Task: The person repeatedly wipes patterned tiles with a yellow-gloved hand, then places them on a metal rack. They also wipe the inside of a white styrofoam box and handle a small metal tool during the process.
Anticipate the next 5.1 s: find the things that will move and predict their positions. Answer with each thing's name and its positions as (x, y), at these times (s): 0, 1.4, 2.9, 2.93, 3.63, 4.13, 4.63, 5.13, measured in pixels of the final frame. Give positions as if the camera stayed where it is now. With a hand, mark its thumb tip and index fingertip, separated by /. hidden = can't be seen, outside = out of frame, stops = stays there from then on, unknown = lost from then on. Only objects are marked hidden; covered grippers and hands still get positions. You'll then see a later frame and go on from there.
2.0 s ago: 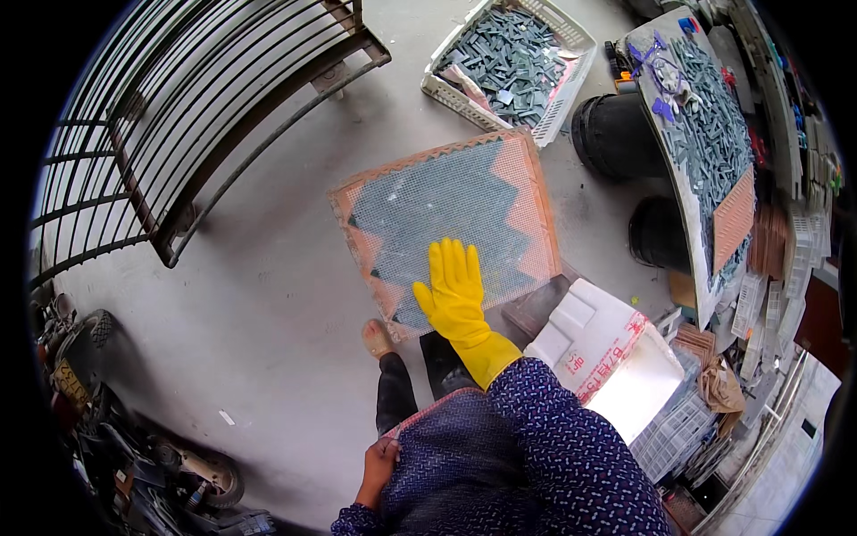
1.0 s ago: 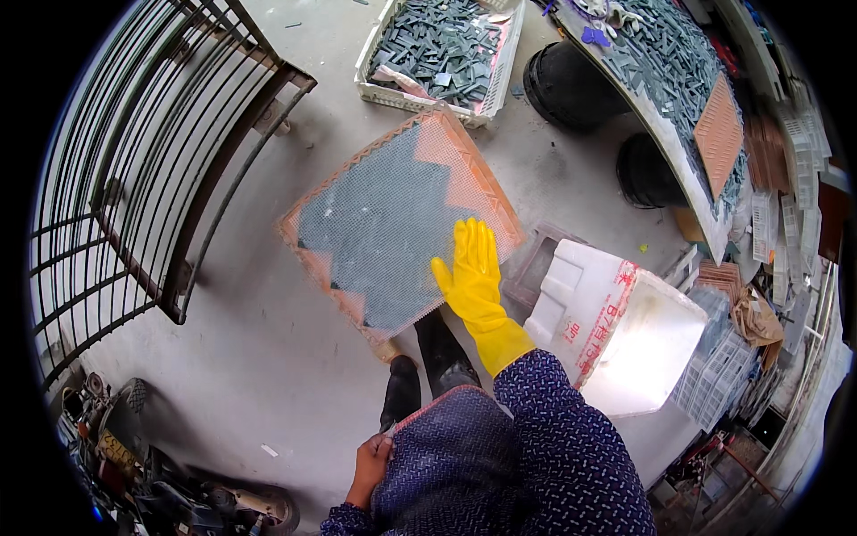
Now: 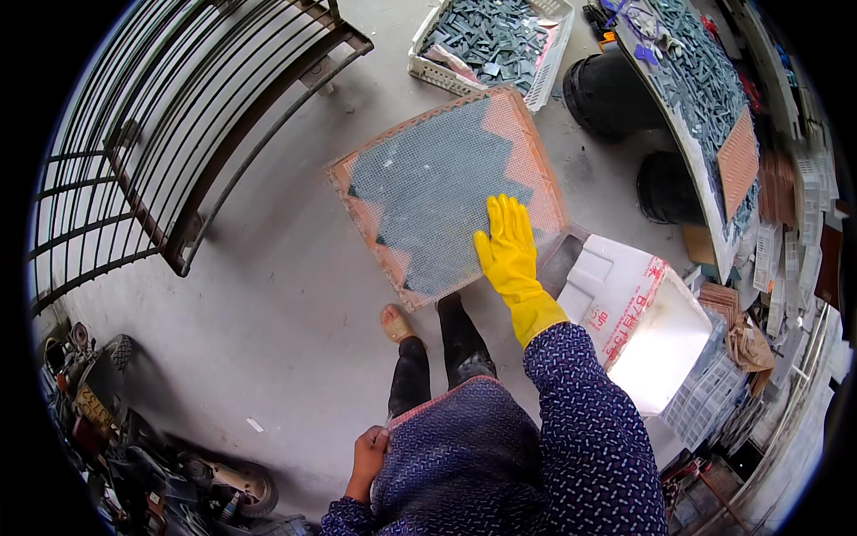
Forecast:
orange mosaic tile tray: (447, 192) (447, 192) (447, 192) (447, 192) (447, 192) (448, 205) (488, 185) hidden
small metal tweezers: hidden hidden (338, 327) (333, 322) (348, 276) hidden hidden hidden
left hand: (386, 431)/(390, 441) (405, 419)/(411, 428) (354, 319)/(358, 314) (349, 314)/(353, 310) (358, 265)/(364, 267) (390, 261)/(393, 259) (435, 298)/(436, 309) (94, 460)/(105, 473)
right hand: (481, 234)/(494, 201) (364, 229)/(357, 196) (399, 188)/(409, 147) (393, 212)/(400, 171) (522, 312)/(528, 283) (571, 310)/(566, 295) (649, 250)/(635, 228) (742, 233)/(728, 195)

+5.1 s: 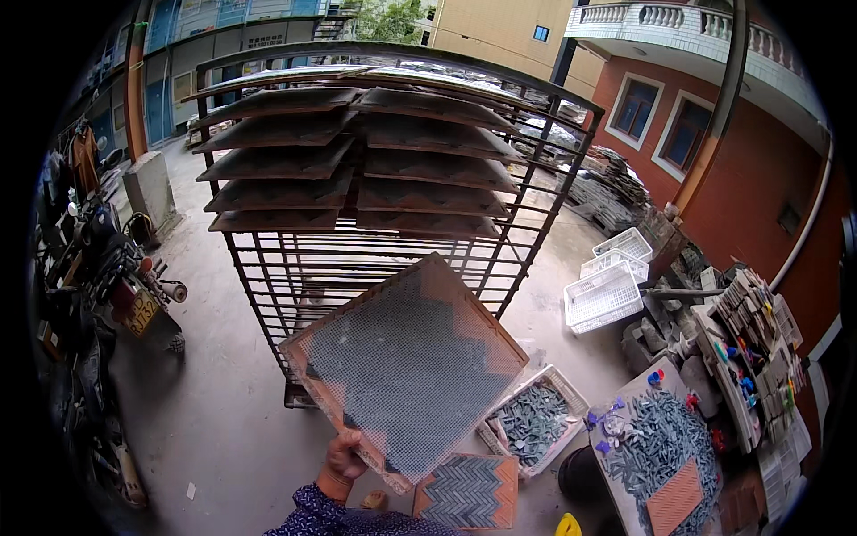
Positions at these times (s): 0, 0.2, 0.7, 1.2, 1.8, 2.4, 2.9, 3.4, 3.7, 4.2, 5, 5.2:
orange mosaic tile tray: (404, 368) (362, 333) (308, 292) (290, 259) (290, 245) hidden hidden hidden hidden hidden hidden hidden
small metal tweezers: hidden hidden hidden hidden hidden (453, 531) outside outside outside outside outside outside
left hand: (355, 429)/(363, 436) (315, 390)/(326, 398) (288, 333)/(291, 342) (292, 258)/(296, 264) (285, 252)/(303, 255) (466, 517)/(462, 532) outside outside outside outside outside outside
right hand: (572, 504)/(576, 496) (570, 505)/(575, 497) (557, 498)/(563, 489) (538, 501)/(545, 494) outside outside unknown

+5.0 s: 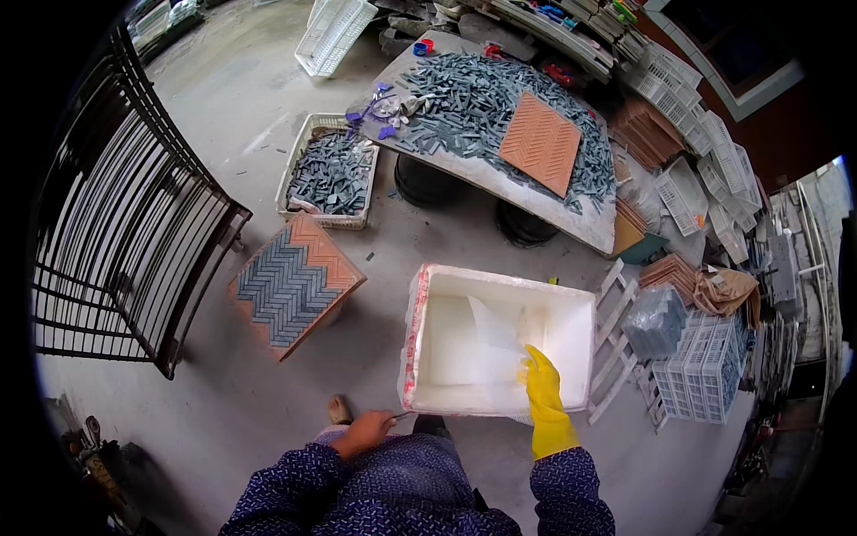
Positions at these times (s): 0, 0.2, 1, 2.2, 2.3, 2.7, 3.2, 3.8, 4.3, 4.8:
white mesh sheet: (501, 343) (492, 367) (276, 298) (270, 291) (270, 290) (279, 293) (270, 283) (282, 285) stops
small metal tweezers: (399, 415) (330, 411) (283, 426) (307, 421) stops
left hand: (397, 420)/(395, 419) (329, 418)/(328, 417) (281, 434)/(288, 437) (304, 425)/(314, 431) (304, 425)/(314, 431) (305, 424)/(314, 430) (305, 421)/(315, 428) (305, 421)/(313, 428) (307, 423)/(316, 430) (310, 426)/(318, 432)
right hand: (531, 362)/(528, 348) (558, 359)/(549, 345) (328, 270)/(324, 276) (310, 261)/(308, 271) (310, 260)/(308, 271) (320, 262)/(317, 273) (309, 259)/(308, 265) (322, 257)/(323, 270) (324, 255)/(326, 269) (310, 241)/(316, 228)

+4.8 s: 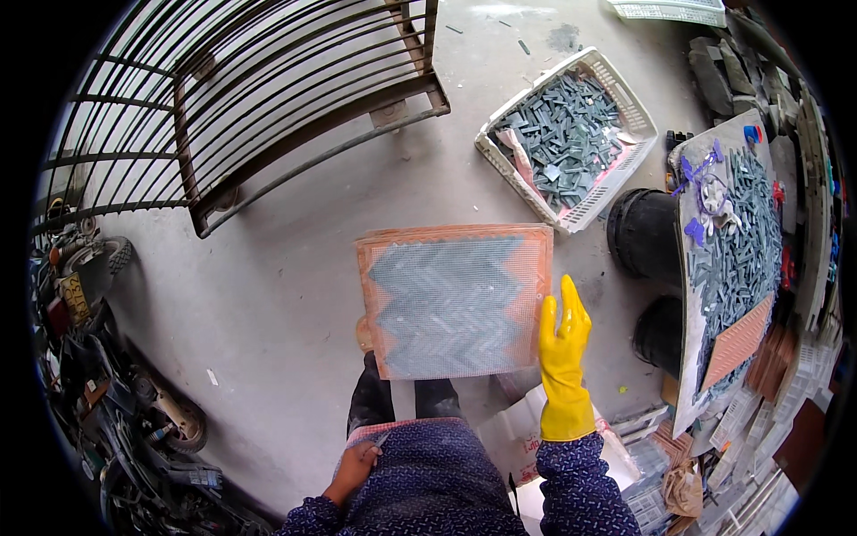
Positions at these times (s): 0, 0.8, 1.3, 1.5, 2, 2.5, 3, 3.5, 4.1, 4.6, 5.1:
small metal tweezers: (380, 440) (370, 441) (349, 434) (335, 432) (337, 431) (357, 440) (355, 441) (365, 449) (358, 455) (339, 448) (351, 451)
left hand: (375, 448)/(379, 454) (362, 447)/(366, 453) (342, 441)/(347, 447) (330, 438)/(335, 445) (330, 435)/(332, 443) (348, 445)/(350, 452) (350, 447)/(353, 455) (360, 455)/(365, 461) (352, 462)/(356, 468) (334, 453)/(337, 460) (346, 456)/(349, 462)
right hand: (542, 304)/(559, 288) (381, 292)/(391, 257) (385, 294)/(400, 259) (427, 273)/(440, 236) (372, 300)/(381, 264) (377, 333)/(398, 305) (477, 319)/(497, 285) (352, 342)/(364, 313) (379, 329)/(400, 304) (518, 327)/(547, 314) (382, 272)/(391, 237)

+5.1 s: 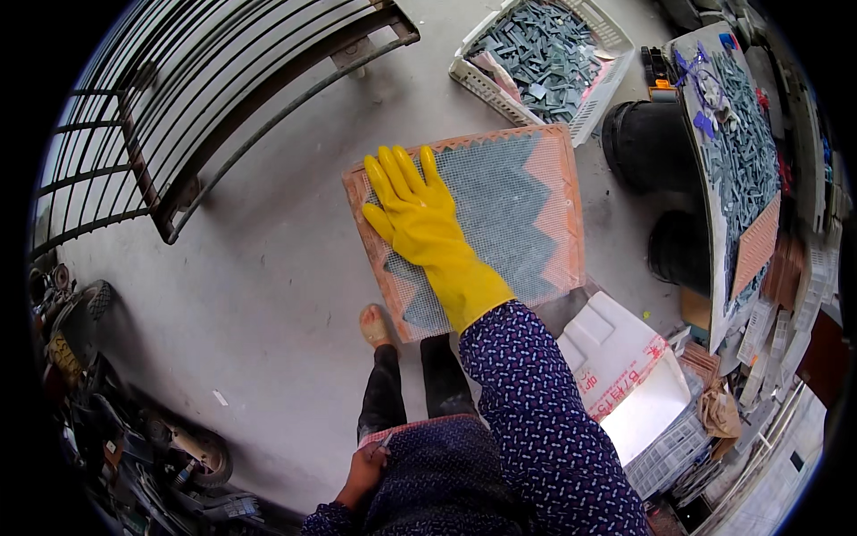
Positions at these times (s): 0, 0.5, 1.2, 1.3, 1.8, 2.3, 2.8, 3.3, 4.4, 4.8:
small metal tweezers: (386, 441) (406, 435) (401, 424) (402, 427) (384, 428) (362, 428) (351, 430) (370, 433) (327, 381) (327, 311)
left hand: (381, 448)/(387, 455) (399, 442)/(405, 448) (395, 435)/(400, 442) (395, 436)/(400, 443) (377, 437)/(382, 444) (357, 437)/(363, 444) (347, 441)/(353, 447) (365, 440)/(371, 444) (345, 376)/(351, 382) (349, 300)/(349, 292)
right hand: (379, 210)/(383, 164) (429, 290)/(445, 248) (489, 281)/(513, 241) (480, 313)/(502, 275) (479, 298)/(514, 273) (375, 246)/(403, 204) (499, 266)/(532, 243) (394, 262)/(418, 226) (435, 289)/(467, 257) (442, 293)/(458, 258)

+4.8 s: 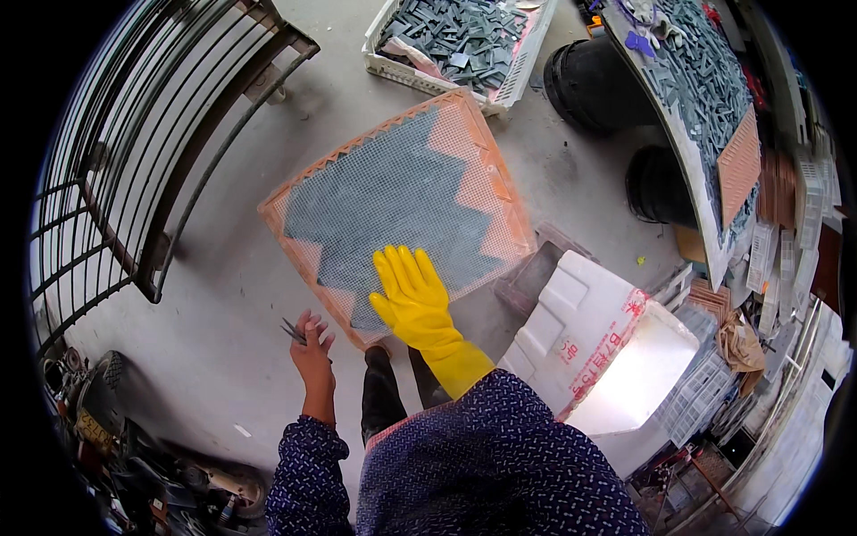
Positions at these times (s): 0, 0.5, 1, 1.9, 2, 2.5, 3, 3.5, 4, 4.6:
orange mosaic tile tray: (398, 214) (398, 214) (398, 214) (413, 228) (400, 237) (299, 328) hidden hidden hidden hidden
white mesh sheet: (398, 218) (398, 218) (398, 218) (415, 232) (403, 240) (312, 334) hidden hidden hidden hidden
small metal tweezers: (293, 331) (308, 310) (319, 299) (318, 291) (314, 298) hidden hidden hidden hidden hidden
left hand: (309, 317)/(311, 308) (320, 302)/(314, 293) (329, 293)/(329, 289) (347, 290)/(357, 286) (351, 305)/(360, 296) (284, 485)/(276, 441) unknown
right hand: (388, 293)/(393, 255) (327, 246)/(318, 207) (422, 275)/(430, 234) (509, 387)/(502, 368) (511, 385)/(501, 366) (628, 369)/(621, 333) (693, 407)/(692, 338) (715, 453)/(730, 368) (697, 490)/(721, 407) (621, 472)/(637, 409)

